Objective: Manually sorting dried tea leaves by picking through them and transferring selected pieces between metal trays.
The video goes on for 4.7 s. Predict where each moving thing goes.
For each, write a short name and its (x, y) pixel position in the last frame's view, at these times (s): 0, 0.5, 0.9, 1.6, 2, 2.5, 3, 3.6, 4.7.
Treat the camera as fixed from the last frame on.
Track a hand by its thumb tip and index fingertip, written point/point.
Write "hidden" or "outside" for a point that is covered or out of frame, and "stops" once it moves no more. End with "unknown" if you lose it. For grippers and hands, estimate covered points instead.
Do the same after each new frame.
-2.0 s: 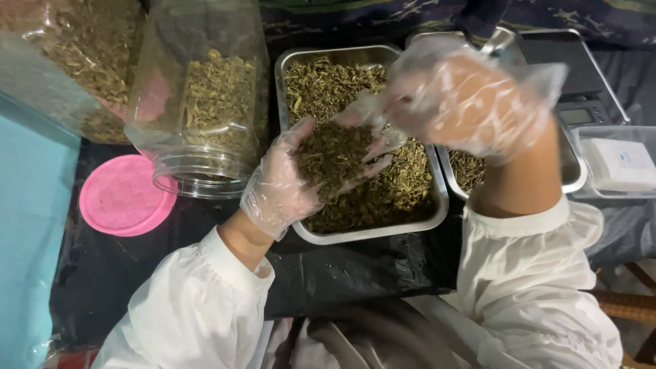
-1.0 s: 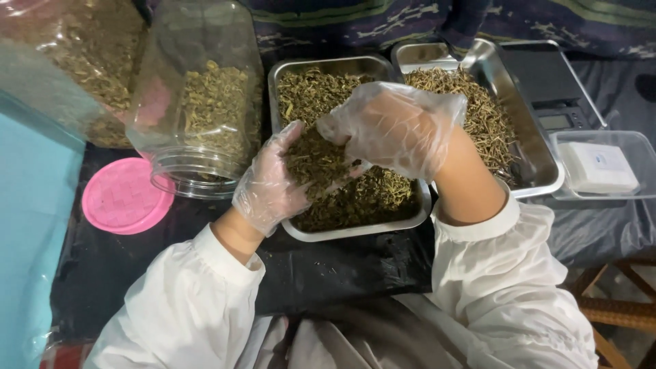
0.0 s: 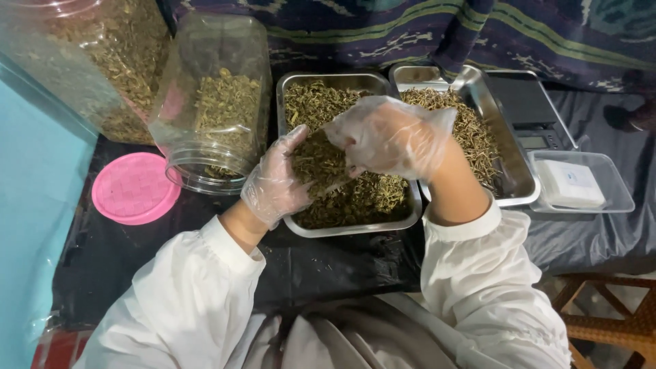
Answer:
left hand: (307, 123)/(341, 127) (306, 125)/(345, 120) (305, 125)/(343, 122) (306, 122)/(337, 126) (307, 125)/(346, 123) (306, 124)/(338, 127) (307, 126)/(337, 128) (307, 123)/(344, 123) (313, 127)/(327, 132)
right hand: (342, 134)/(334, 145) (491, 129)/(462, 133) (534, 111)/(398, 114) (464, 102)/(353, 111) (493, 101)/(387, 110) (433, 124)/(357, 158) (347, 137)/(343, 143) (354, 135)/(340, 136) (337, 140)/(317, 136)

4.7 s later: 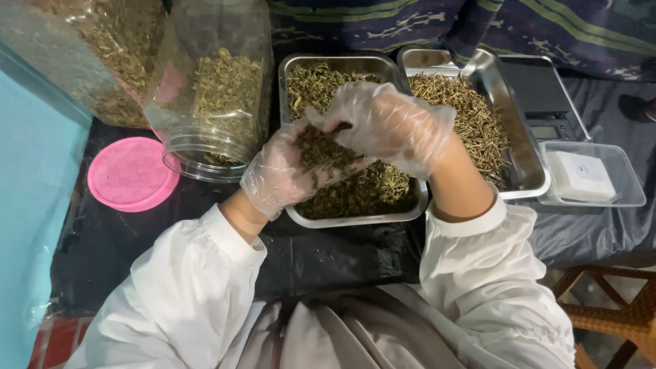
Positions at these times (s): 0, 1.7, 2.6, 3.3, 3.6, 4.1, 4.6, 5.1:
handful of dried tea leaves: (324, 150) (315, 160) (329, 144) (316, 154) (324, 152) (326, 151) stops
left hand: (321, 112)/(335, 118) (325, 124)/(315, 129) (315, 117)/(355, 117) (318, 113)/(331, 128) (317, 108)/(343, 117) (317, 107)/(348, 118) (314, 116)/(335, 119) (316, 117)/(324, 124)
right hand: (346, 126)/(325, 123) (322, 164)/(302, 150) (584, 112)/(449, 116) (333, 137)/(336, 140) (346, 129)/(342, 131) (350, 125)/(341, 125) (348, 136)/(340, 129) (323, 160)/(302, 146)

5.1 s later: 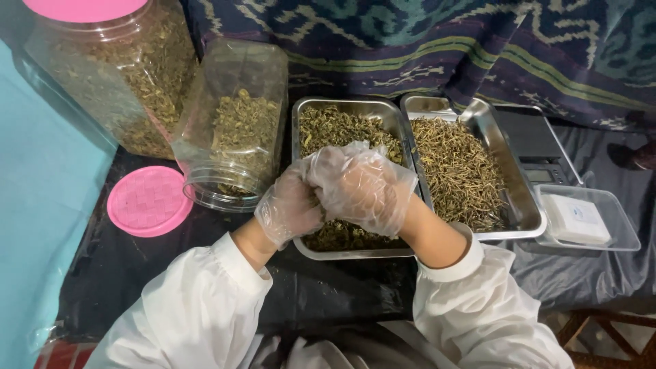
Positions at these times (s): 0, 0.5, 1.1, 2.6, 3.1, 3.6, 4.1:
left hand: (326, 154)/(333, 160) (328, 145)/(348, 150) (323, 146)/(355, 152) (330, 155)/(365, 145) (338, 155)/(352, 156) (329, 156)/(358, 154) (331, 163)/(333, 165)
right hand: (331, 193)/(312, 179) (354, 154)/(345, 155) (355, 155)/(346, 158) (579, 150)/(467, 155) (337, 163)/(294, 145) (377, 149)/(360, 144) (351, 154)/(343, 158)

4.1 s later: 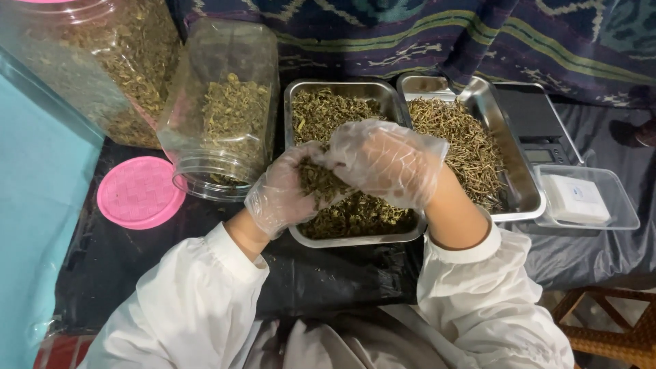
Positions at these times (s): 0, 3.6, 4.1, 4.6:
left hand: (322, 149)/(325, 151) (239, 111)/(246, 85) (246, 153)/(241, 170) (239, 152)/(234, 168)
right hand: (343, 139)/(335, 143) (364, 189)/(353, 179) (377, 151)/(357, 160) (410, 173)/(381, 174)

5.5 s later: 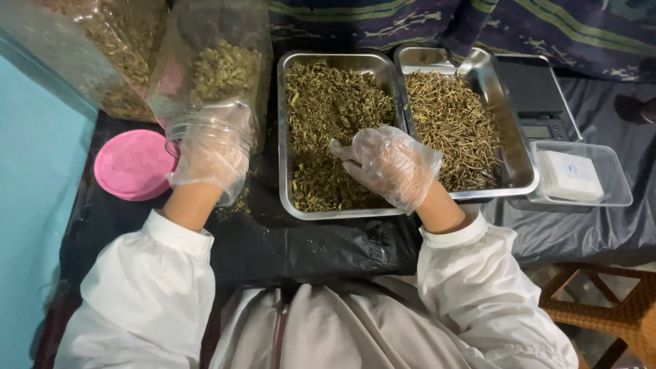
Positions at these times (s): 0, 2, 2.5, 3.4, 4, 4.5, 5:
left hand: (241, 134)/(232, 138) (309, 87)/(323, 81) (302, 90)/(315, 78) (302, 88)/(315, 68) (282, 87)/(306, 69) (278, 86)/(314, 74) (296, 100)/(321, 98)
right hand: (349, 167)/(352, 163) (331, 213)/(344, 186) (322, 205)/(312, 196) (351, 116)/(352, 102) (334, 190)/(318, 183) (358, 123)/(341, 117) (347, 106)/(340, 105)

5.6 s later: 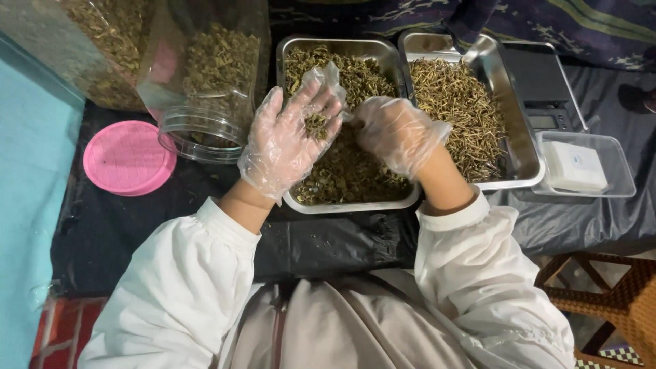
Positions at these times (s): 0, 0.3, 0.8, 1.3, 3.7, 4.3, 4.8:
small handful of dried tea leaves: (317, 126) (321, 129) (332, 125) (318, 117) (325, 122) (318, 122) (324, 123)
left hand: (277, 86)/(315, 82) (282, 86)/(322, 84) (302, 96)/(341, 98) (285, 93)/(316, 82) (298, 89)/(333, 85) stops
right hand: (378, 81)/(383, 72) (377, 111)/(360, 92) (370, 95)/(346, 89) (356, 109)/(340, 105) (372, 102)/(371, 98) (333, 125)/(335, 119) (404, 110)/(396, 107)

